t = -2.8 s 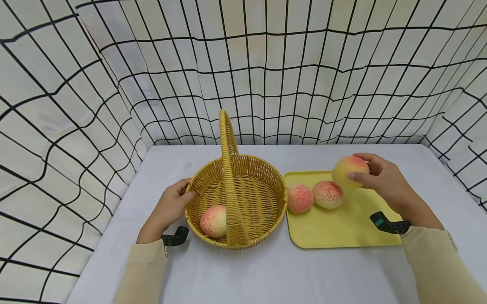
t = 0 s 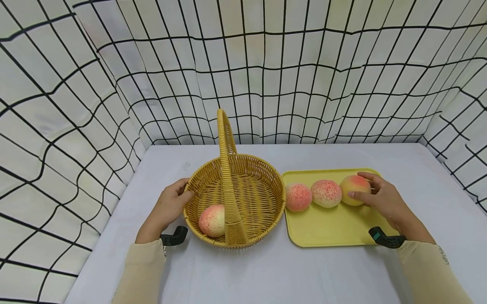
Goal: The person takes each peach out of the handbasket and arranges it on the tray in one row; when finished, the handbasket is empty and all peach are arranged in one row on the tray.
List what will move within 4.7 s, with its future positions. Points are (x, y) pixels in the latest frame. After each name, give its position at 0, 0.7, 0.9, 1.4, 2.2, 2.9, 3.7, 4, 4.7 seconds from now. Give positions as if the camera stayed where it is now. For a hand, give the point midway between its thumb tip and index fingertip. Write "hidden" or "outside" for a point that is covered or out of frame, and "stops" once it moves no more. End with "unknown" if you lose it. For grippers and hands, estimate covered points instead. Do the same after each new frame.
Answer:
right hand: (342, 182) (343, 181) (344, 179) (351, 170) (281, 160) (221, 178) (200, 204) (198, 210) (201, 219)

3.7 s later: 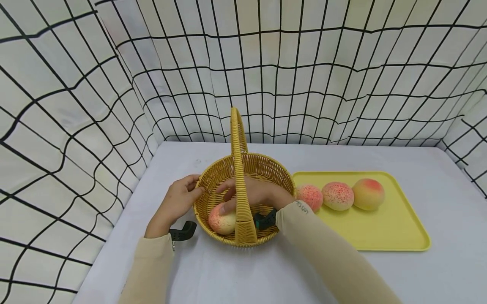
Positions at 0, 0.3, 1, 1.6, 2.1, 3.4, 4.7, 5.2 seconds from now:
cream peach with pink speckles: (223, 219) (223, 218) (224, 218) (230, 209) (248, 196) (312, 177) (394, 173) (400, 178)
right hand: (210, 201) (208, 207) (211, 216) (216, 206) (234, 192) (300, 171) (383, 166) (388, 170)

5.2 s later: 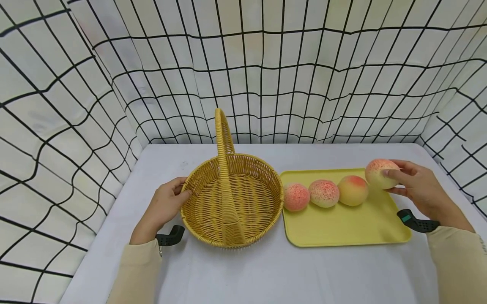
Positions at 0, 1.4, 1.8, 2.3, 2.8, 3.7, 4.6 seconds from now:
cream peach with pink speckles: (382, 174) (380, 185) stops
right hand: (371, 167) (368, 177) (368, 179) (368, 179) (369, 181) (371, 180) (374, 178)

